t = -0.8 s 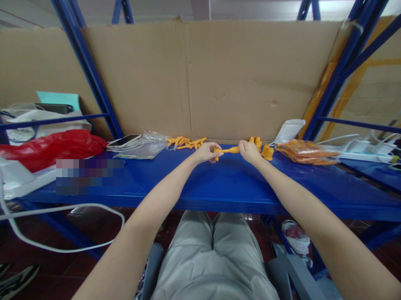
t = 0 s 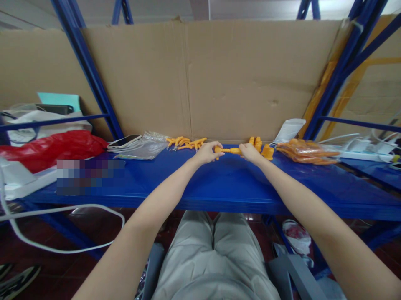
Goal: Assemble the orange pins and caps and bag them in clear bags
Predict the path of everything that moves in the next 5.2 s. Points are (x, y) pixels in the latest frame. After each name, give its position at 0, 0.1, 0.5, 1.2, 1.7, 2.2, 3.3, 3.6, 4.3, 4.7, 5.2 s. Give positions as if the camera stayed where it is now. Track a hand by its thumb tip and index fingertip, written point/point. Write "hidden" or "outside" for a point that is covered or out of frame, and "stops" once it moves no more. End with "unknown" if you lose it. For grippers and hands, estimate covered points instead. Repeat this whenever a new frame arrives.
orange T-handle pin with metal spiral: (221, 150) (221, 150) (222, 150) (221, 151) (218, 150) (217, 150) (214, 148) (213, 149) (214, 149) (212, 150) (214, 154)
orange plastic cap: (237, 151) (237, 151) (239, 152) (237, 150) (235, 150) (234, 149) (230, 148) (230, 149) (230, 150) (227, 152) (229, 157)
left hand: (224, 154)/(222, 150) (224, 154)/(223, 150) (224, 155)/(224, 150) (223, 155)/(222, 150) (221, 153)/(220, 150) (219, 153)/(218, 149) (218, 151)/(215, 148) (218, 151)/(215, 148) (218, 151)/(216, 148) (213, 152)/(213, 148) (214, 153)/(214, 144)
right hand: (235, 143)/(237, 152) (235, 143)/(238, 153) (236, 144)/(238, 155) (236, 143)/(239, 151) (232, 139)/(238, 153) (232, 140)/(234, 150) (229, 145)/(231, 151) (229, 141)/(232, 154) (229, 140)/(230, 155) (225, 154)/(228, 157) (230, 162)/(229, 157)

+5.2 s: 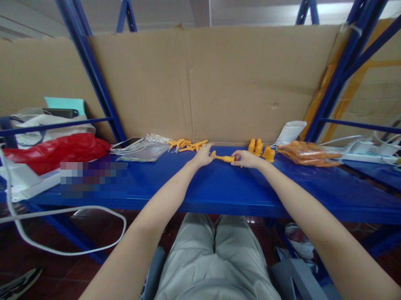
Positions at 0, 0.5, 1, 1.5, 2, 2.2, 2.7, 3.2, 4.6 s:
orange T-handle pin with metal spiral: (215, 156) (233, 149) stops
orange plastic cap: (231, 159) (238, 154) stops
orange T-handle pin with metal spiral: (201, 143) (201, 143) (201, 143) (201, 143) (201, 143) (201, 143) (204, 144) (208, 148) (213, 156)
left hand: (215, 155)/(215, 146) (215, 158)/(216, 153) (212, 159)/(209, 153) (209, 158)/(208, 156) (207, 156)/(205, 154) (210, 156)/(210, 155) (209, 157)/(213, 157) (212, 158)/(219, 159) (209, 158)/(210, 157)
right hand: (231, 164)/(230, 159) (237, 156)/(240, 151) (231, 159)/(231, 155) (232, 156)/(232, 154) (232, 155)/(232, 153) (232, 156)/(232, 153) (233, 155)/(231, 155) (231, 155)/(230, 153) (223, 162)/(223, 164)

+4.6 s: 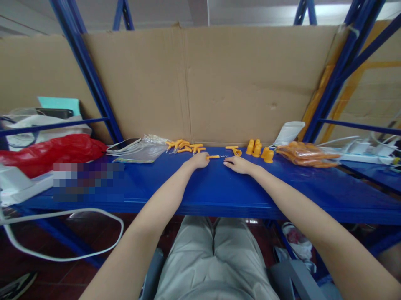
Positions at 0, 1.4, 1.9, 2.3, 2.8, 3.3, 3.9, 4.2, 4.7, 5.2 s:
orange plastic cap: (268, 156) hidden (242, 153) (239, 153) (238, 153) (235, 154) (233, 154) (232, 153) stops
left hand: (207, 158)/(209, 158) (208, 163)/(209, 161) (209, 160)/(209, 156) (211, 161)/(211, 154) stops

